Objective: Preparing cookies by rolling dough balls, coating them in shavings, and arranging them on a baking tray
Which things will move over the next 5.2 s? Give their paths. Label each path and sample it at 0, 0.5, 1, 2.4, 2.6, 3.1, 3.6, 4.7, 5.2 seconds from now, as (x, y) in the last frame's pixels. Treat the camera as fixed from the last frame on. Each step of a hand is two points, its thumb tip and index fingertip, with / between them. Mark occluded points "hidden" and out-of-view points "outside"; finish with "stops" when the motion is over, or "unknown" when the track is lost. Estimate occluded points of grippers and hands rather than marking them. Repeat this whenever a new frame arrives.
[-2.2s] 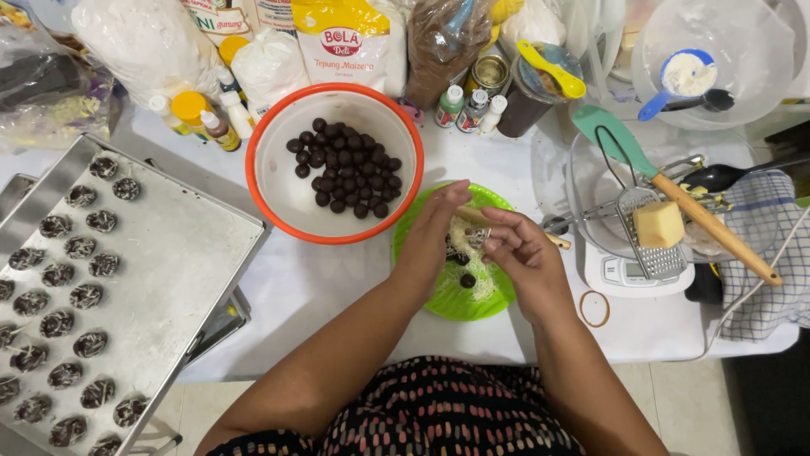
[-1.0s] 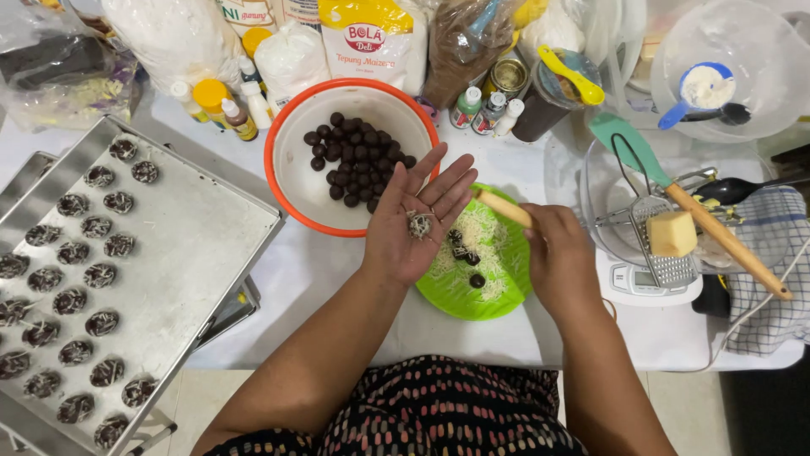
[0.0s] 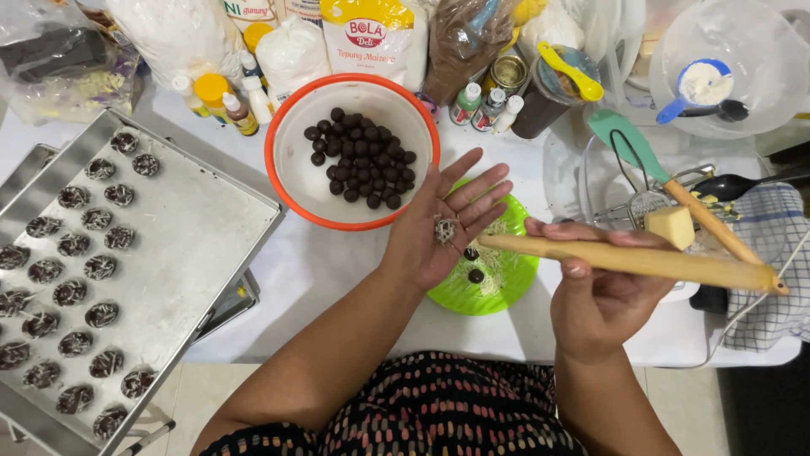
tapered wooden stick: (620, 260) (592, 269) (585, 273) (562, 266) (570, 271) (547, 273) (656, 232) (542, 227) (539, 228)
cheese-coated chocolate dough ball: (444, 231) (459, 241) (462, 245) (461, 245) (466, 242) (463, 244) (455, 231) (502, 227) (493, 227)
left hand: (434, 165)/(479, 155) (449, 172)/(506, 165) (451, 170)/(514, 165) (446, 171)/(510, 167) (452, 170)/(515, 166) (461, 180)/(504, 170) (431, 160)/(494, 147) (484, 215)/(481, 206) (492, 230)/(486, 224)
right hand: (576, 257)/(613, 239) (540, 267)/(580, 253) (526, 275)/(561, 258) (497, 270)/(533, 247) (505, 272)/(546, 250) (492, 267)/(512, 244) (597, 228)/(620, 208) (505, 223)/(514, 203) (507, 215)/(507, 212)

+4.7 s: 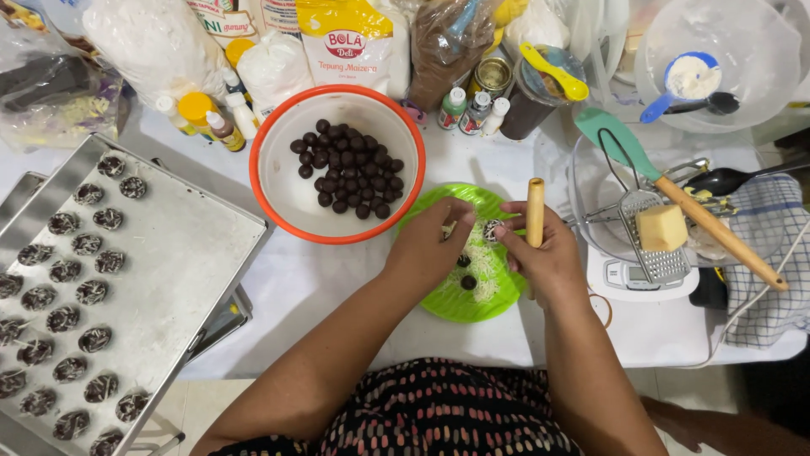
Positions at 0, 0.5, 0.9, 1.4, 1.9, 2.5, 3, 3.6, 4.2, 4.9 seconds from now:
tapered wooden stick: (534, 231) (530, 232) (532, 230) (539, 233) (533, 237) (535, 238) (535, 238) (532, 236) (537, 236) (510, 221)
cheese-coated chocolate dough ball: (494, 232) (485, 233) (486, 251) (449, 243) (125, 175) (166, 194) (167, 197) (161, 195) stops
left hand: (474, 222)/(471, 212) (483, 236)/(477, 229) (480, 253)/(478, 246) (439, 244)/(437, 234) (126, 169)/(128, 186) (163, 189)/(156, 201) (165, 195)/(157, 201) (101, 180)/(116, 192) (110, 177)/(121, 180) (329, 206)/(338, 189)

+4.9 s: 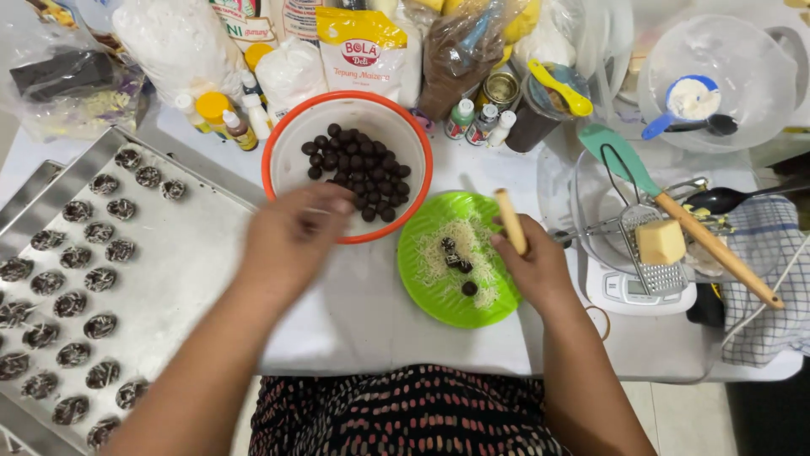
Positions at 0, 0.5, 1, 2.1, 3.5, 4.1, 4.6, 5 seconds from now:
left hand: (339, 206)/(348, 191) (438, 253)/(458, 227) (432, 243)/(449, 215) (438, 231)/(452, 215) stops
right hand: (496, 238)/(499, 222) (495, 234)/(492, 207) (478, 238)/(458, 222) (465, 242)/(457, 237) (464, 237)/(456, 232) (453, 245)/(445, 239) (462, 250)/(452, 243) (466, 260)/(452, 255)

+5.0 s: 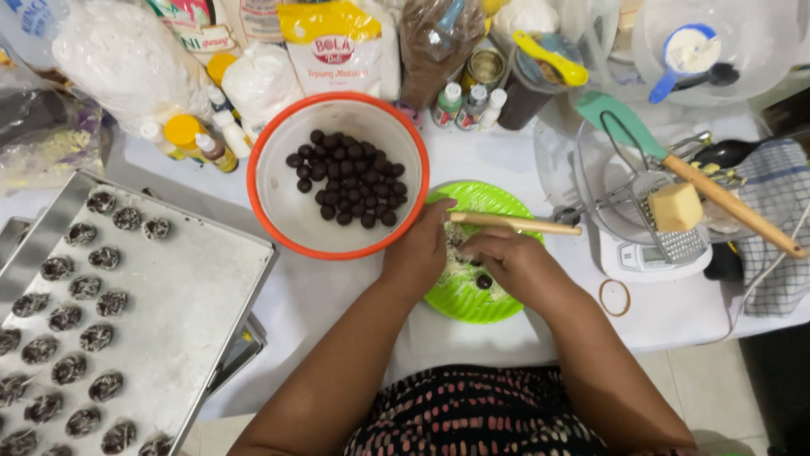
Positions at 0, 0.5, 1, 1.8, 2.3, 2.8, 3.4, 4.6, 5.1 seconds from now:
cheese-coated chocolate dough ball: (476, 260) (474, 262) (480, 262) (481, 253) (482, 250) (482, 247) (481, 248) (490, 246) (488, 246)
right hand: (476, 254)/(461, 252) (478, 253)/(463, 238) (475, 258)/(465, 254) (479, 256)/(472, 238) (457, 272)/(452, 269) (488, 247)/(480, 240) (477, 250)/(470, 235) (490, 262)/(486, 237) (501, 242)/(485, 232)

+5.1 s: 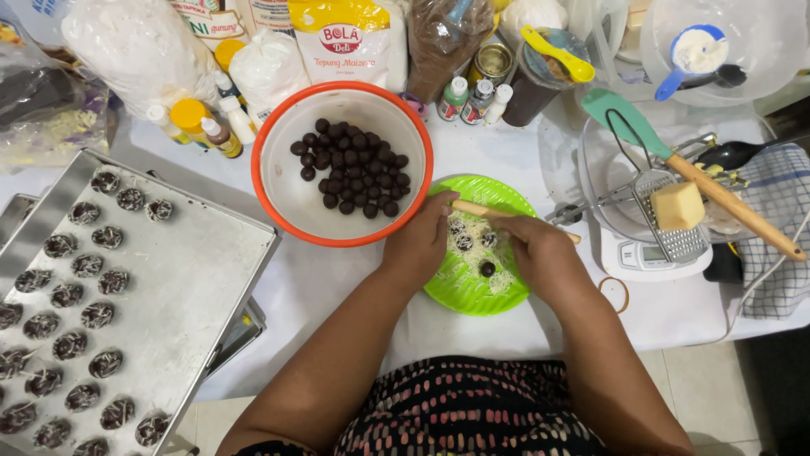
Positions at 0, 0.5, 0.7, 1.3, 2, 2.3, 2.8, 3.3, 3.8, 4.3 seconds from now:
tapered wooden stick: (514, 220) (514, 220) (514, 220) (514, 220) (514, 220) (514, 220) (516, 218) (514, 210) (529, 206) (615, 214)
cheese-coated chocolate dough ball: (489, 238) (491, 235) (478, 236) (466, 238) (452, 240) (456, 236) (448, 242) (438, 237) (438, 232) (446, 236)
left hand: (445, 213)/(456, 195) (462, 217)/(473, 197) (449, 196)/(483, 180) (413, 173)/(471, 152) (407, 170)/(462, 150) (412, 173)/(466, 155) (416, 177)/(475, 155) (404, 175)/(451, 149) (407, 169)/(451, 142) (419, 167)/(462, 140)
right hand: (501, 234)/(487, 223) (488, 243)/(485, 223) (480, 248)/(480, 219) (466, 276)/(456, 236) (464, 279)/(454, 238) (463, 272)/(457, 230) (521, 217)/(518, 207) (521, 219)/(515, 203) (538, 223)/(529, 199) (582, 229)/(603, 205)

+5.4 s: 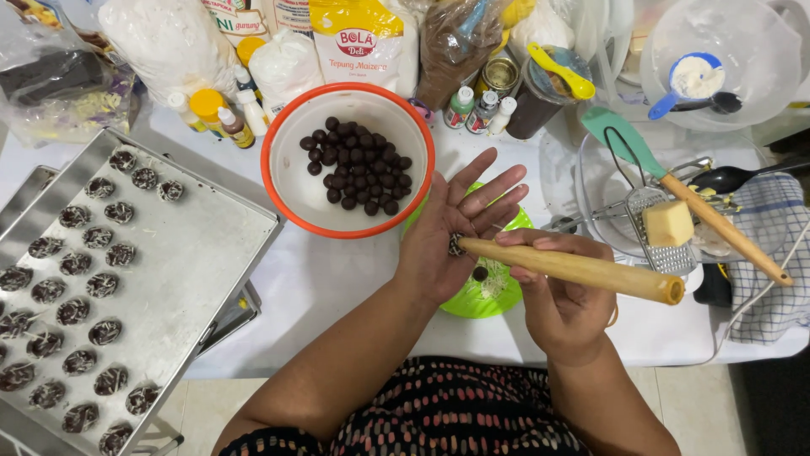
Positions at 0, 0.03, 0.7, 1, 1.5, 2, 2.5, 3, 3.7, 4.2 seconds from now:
tapered wooden stick: (570, 267) (569, 267) (556, 275) (551, 278) (541, 279) (663, 293) (514, 238) (518, 194) (502, 173) (496, 218)
cheese-coated chocolate dough ball: (456, 244) (456, 244) (460, 249) (460, 248) (461, 250) (459, 245) (458, 242) (480, 210) (474, 202) hidden
left hand: (434, 173)/(488, 151) (434, 173)/(489, 152) (437, 175)/(500, 155) (437, 175)/(499, 154) (438, 177)/(497, 157) (432, 176)/(491, 156) (417, 169)/(486, 146) (399, 159)/(449, 135) (389, 164)/(431, 139) (433, 193)/(447, 171)
right hand: (517, 271)/(540, 249) (517, 271)/(540, 249) (501, 276)/(521, 252) (494, 275)/(514, 251) (489, 278)/(513, 253) (586, 283)/(625, 261) (485, 241)/(479, 220) (482, 216)/(491, 195) (494, 192)/(498, 185) (483, 239)/(487, 228)

